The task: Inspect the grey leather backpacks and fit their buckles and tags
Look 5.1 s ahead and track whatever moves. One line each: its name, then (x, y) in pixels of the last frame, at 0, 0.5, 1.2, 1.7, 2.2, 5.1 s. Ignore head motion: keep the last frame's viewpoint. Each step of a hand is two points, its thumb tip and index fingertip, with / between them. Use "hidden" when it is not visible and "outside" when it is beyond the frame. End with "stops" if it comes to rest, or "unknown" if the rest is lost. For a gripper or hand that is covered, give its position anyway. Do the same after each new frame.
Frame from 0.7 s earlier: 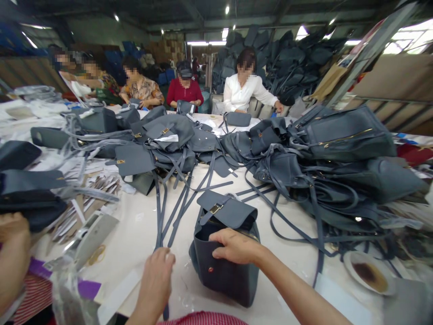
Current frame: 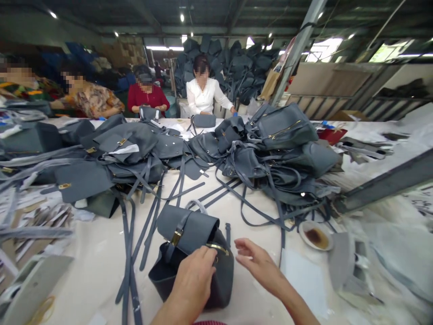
left hand: (208, 270)/(219, 260) (223, 253)/(231, 255) (227, 255)/(233, 265) (225, 250)/(226, 258) (226, 256)/(230, 264) unknown
right hand: (238, 253)/(234, 247) (231, 256)/(226, 252) (237, 256)/(237, 265) (237, 257)/(237, 269) (238, 253)/(238, 262) (285, 205)/(288, 205)

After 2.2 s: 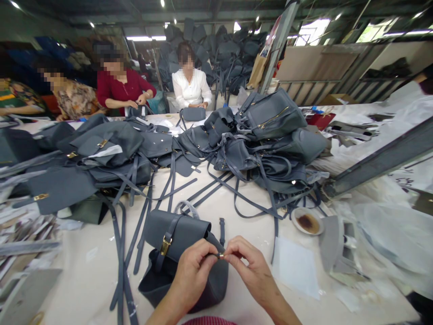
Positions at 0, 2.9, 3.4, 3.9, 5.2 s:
grey leather backpack with wrapped handle: (183, 259) hidden hidden (174, 243) (162, 264)
right hand: (226, 252)/(226, 261) (276, 195)/(279, 194) (269, 197)/(272, 197) (276, 187)/(278, 188) unknown

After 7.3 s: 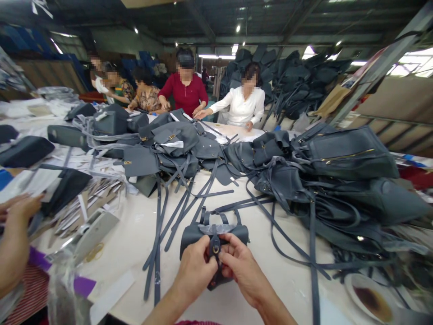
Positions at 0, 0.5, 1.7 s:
right hand: (217, 251)/(218, 237) (215, 257)/(222, 254) (218, 261)/(224, 262)

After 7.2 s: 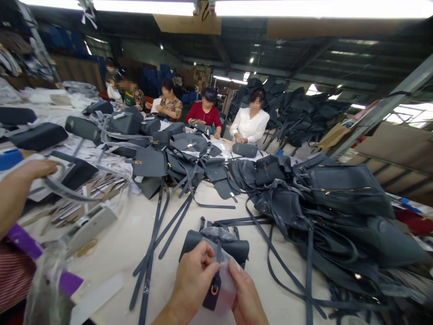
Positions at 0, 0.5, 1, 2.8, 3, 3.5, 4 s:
grey leather tag with gold ring: (213, 292) (218, 294) (221, 298) (223, 292) hidden hidden hidden
white tissue wrapping sheet: (222, 280) (213, 288) (220, 292) (222, 297) (219, 300) (226, 291) (218, 290)
left hand: (216, 266)/(213, 264) (203, 257)/(201, 262) (228, 272)/(229, 266) (224, 259)/(221, 262) (223, 260)/(222, 265) (222, 283)/(225, 286) (228, 270)/(224, 278)
right hand: (230, 259)/(218, 261) (222, 280)/(220, 255) (225, 284)/(228, 256) (250, 289)/(236, 280) (228, 284)/(222, 284) (226, 288)/(225, 296) unknown

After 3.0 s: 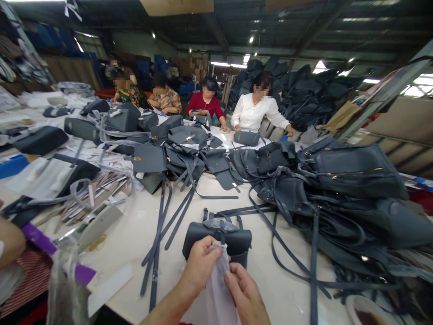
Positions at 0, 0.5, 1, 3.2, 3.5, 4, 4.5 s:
white tissue wrapping sheet: (220, 287) (226, 279) (218, 278) hidden (218, 274) (215, 266) (205, 282)
left hand: (223, 249)/(222, 254) (222, 272)/(225, 274) (228, 259)/(225, 266) unknown
right hand: (228, 272)/(223, 271) (226, 276)/(226, 283) unknown

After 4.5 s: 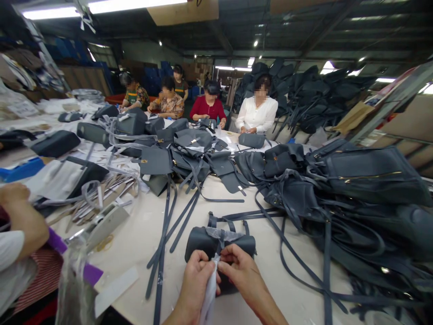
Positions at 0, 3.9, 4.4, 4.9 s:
grey leather backpack with wrapped handle: (221, 253) (186, 187) (179, 190) (179, 190)
grey leather backpack with open flap: (225, 168) hidden (250, 247) (251, 238)
left hand: (216, 257)/(206, 261) (195, 196)/(197, 190) (244, 290)/(252, 251) (236, 267)/(253, 244)

